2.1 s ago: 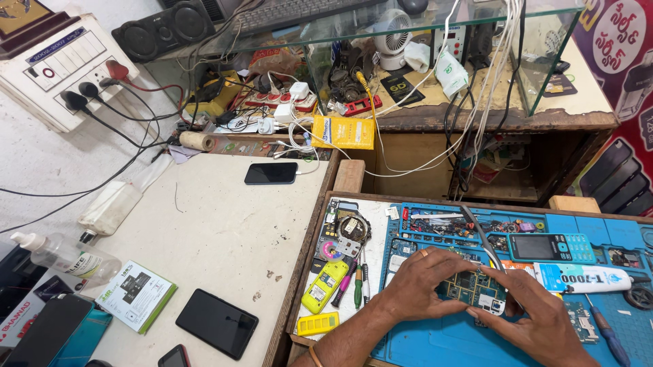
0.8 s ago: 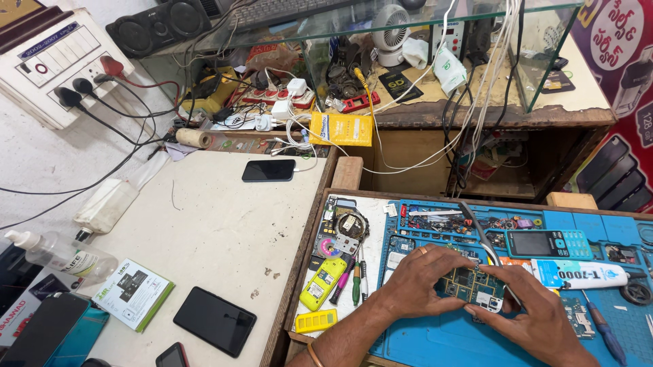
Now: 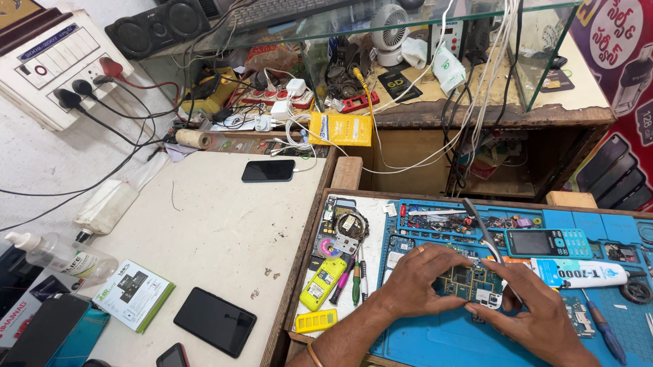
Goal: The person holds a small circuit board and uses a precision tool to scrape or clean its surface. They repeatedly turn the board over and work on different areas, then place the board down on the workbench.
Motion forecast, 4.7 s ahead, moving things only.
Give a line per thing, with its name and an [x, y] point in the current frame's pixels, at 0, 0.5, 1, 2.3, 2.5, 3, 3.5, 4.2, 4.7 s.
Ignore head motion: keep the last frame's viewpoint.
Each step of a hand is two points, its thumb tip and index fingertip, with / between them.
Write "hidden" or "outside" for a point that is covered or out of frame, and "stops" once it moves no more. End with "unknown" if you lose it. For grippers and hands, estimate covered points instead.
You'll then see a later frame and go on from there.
green circuit board: [468, 282] [470, 278] [477, 270] [478, 272] [475, 269] [481, 272] [464, 261] [496, 299] [482, 285]
black and white toothbrush: [495, 253] [505, 248] [524, 242] [527, 245] [521, 245] [530, 247] [521, 246] [522, 247] [497, 254]
left hand: [464, 302]/[464, 264] [466, 302]/[463, 260] [464, 295]/[454, 239] [462, 296]/[458, 245] [461, 291]/[456, 242] [464, 296]/[461, 244] [460, 280]/[448, 234] [467, 285]/[473, 269] [459, 269]/[460, 267]
right hand: [471, 312]/[484, 257] [480, 308]/[495, 259] [496, 298]/[515, 253] [497, 303]/[515, 260] [498, 304]/[513, 254] [500, 307]/[518, 260] [512, 285]/[511, 264] [517, 279]/[509, 272] [496, 291]/[495, 279]

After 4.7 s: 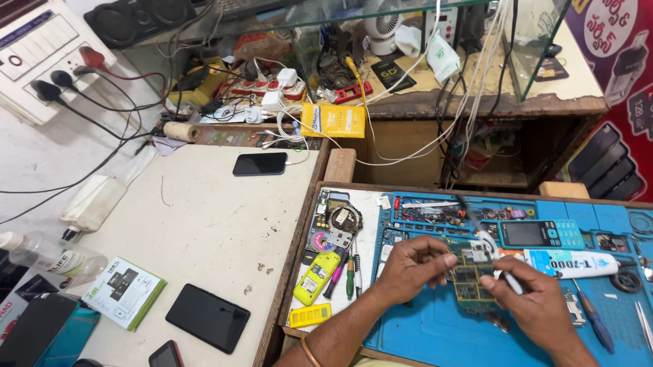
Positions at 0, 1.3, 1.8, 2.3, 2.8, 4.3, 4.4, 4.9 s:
green circuit board: [473, 275] [476, 257] stops
left hand: [451, 260]/[452, 259] [449, 258]/[454, 256] [449, 258]/[454, 255] [442, 251]/[448, 251] [442, 251]/[446, 248] [448, 259]/[452, 258] [448, 258]/[452, 259] [446, 251]/[448, 247]
right hand: [487, 282]/[487, 270] [493, 272]/[485, 282] [492, 272]/[486, 283] [490, 274]/[485, 283] stops

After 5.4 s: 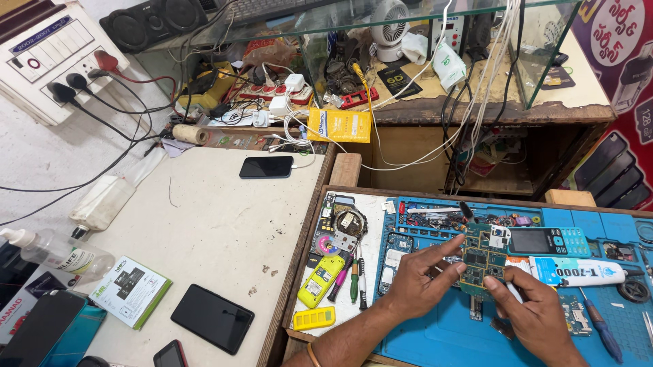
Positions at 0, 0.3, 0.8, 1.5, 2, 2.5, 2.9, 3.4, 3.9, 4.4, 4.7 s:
green circuit board: [483, 260] [484, 260] [489, 258] [492, 257] [477, 267] [475, 273] [475, 271] [474, 280] [471, 289] [461, 287] [456, 279]
black and white toothbrush: [493, 255] [495, 253] [500, 250] [501, 250] [484, 257] [480, 262] [480, 263] [474, 268] [468, 272] stops
left hand: [461, 269]/[462, 236] [463, 272]/[462, 236] [462, 272]/[465, 237] [466, 277]/[468, 238] [451, 257]/[455, 245] [447, 252]/[450, 250] [447, 252]/[452, 253] [448, 264]/[463, 244] [449, 278]/[467, 252] [444, 266]/[465, 253] [438, 260]/[458, 242]
right hand: [490, 285]/[485, 289] [489, 284]/[487, 291] [496, 279]/[489, 277] [494, 281]/[488, 279] [487, 288]/[483, 292] [491, 285]/[487, 299] [491, 285]/[487, 296] [488, 288]/[478, 300] [484, 297]/[471, 302] [479, 298]/[476, 311] [472, 302]/[470, 309]

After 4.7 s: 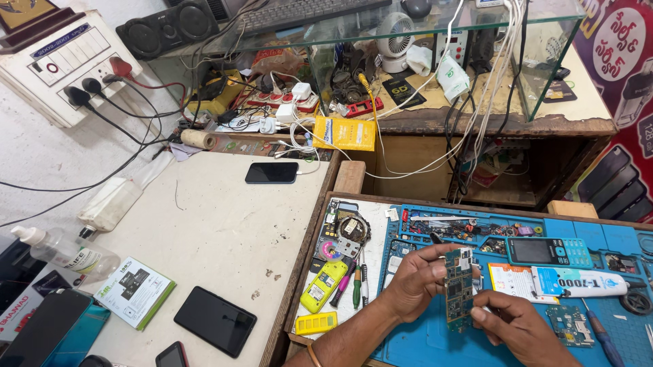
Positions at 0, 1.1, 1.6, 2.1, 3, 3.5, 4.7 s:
green circuit board: [459, 286] [449, 269] [449, 268] [456, 271] [457, 271] [447, 261] [425, 249]
black and white toothbrush: [469, 277] [481, 271] [481, 271] [477, 272] [478, 280] [479, 275] [467, 278]
left hand: [442, 266]/[462, 250] [432, 254]/[455, 244] [432, 251]/[457, 243] [437, 258]/[460, 242] [434, 252]/[466, 245] [421, 237]/[459, 239] [400, 228]/[445, 231]
right hand: [475, 311]/[473, 318] [482, 296]/[477, 300] [480, 296]/[476, 299] [475, 301]/[473, 300] [475, 319]/[474, 309] [472, 310]/[470, 302] [455, 318]/[458, 306]

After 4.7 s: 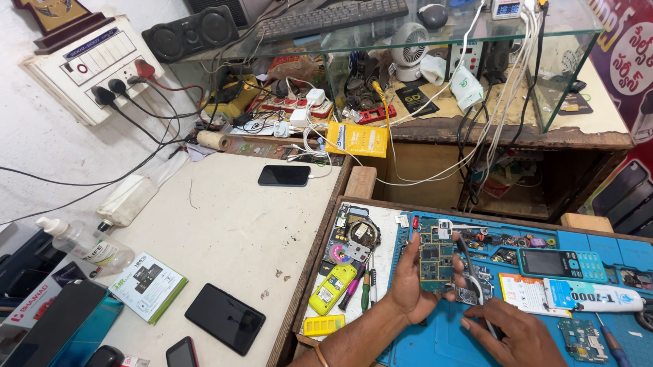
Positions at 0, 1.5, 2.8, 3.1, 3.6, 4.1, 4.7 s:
green circuit board: [436, 255] [435, 259] [475, 295] [477, 297] [478, 299] [477, 298] [486, 277]
black and white toothbrush: [476, 285] [483, 281] [520, 270] [517, 273] [518, 274] [513, 273] [519, 270]
left hand: [411, 233]/[456, 237] [410, 237]/[461, 253] [467, 264]/[491, 294] [466, 268]/[499, 294] [466, 268]/[498, 297] [468, 269]/[490, 292] [482, 295]/[480, 260]
right hand: [464, 325]/[467, 314] [468, 320]/[472, 308] [512, 304]/[504, 298] [511, 304]/[504, 314] [510, 307]/[504, 311] [507, 309]/[502, 310] [512, 298]/[508, 306]

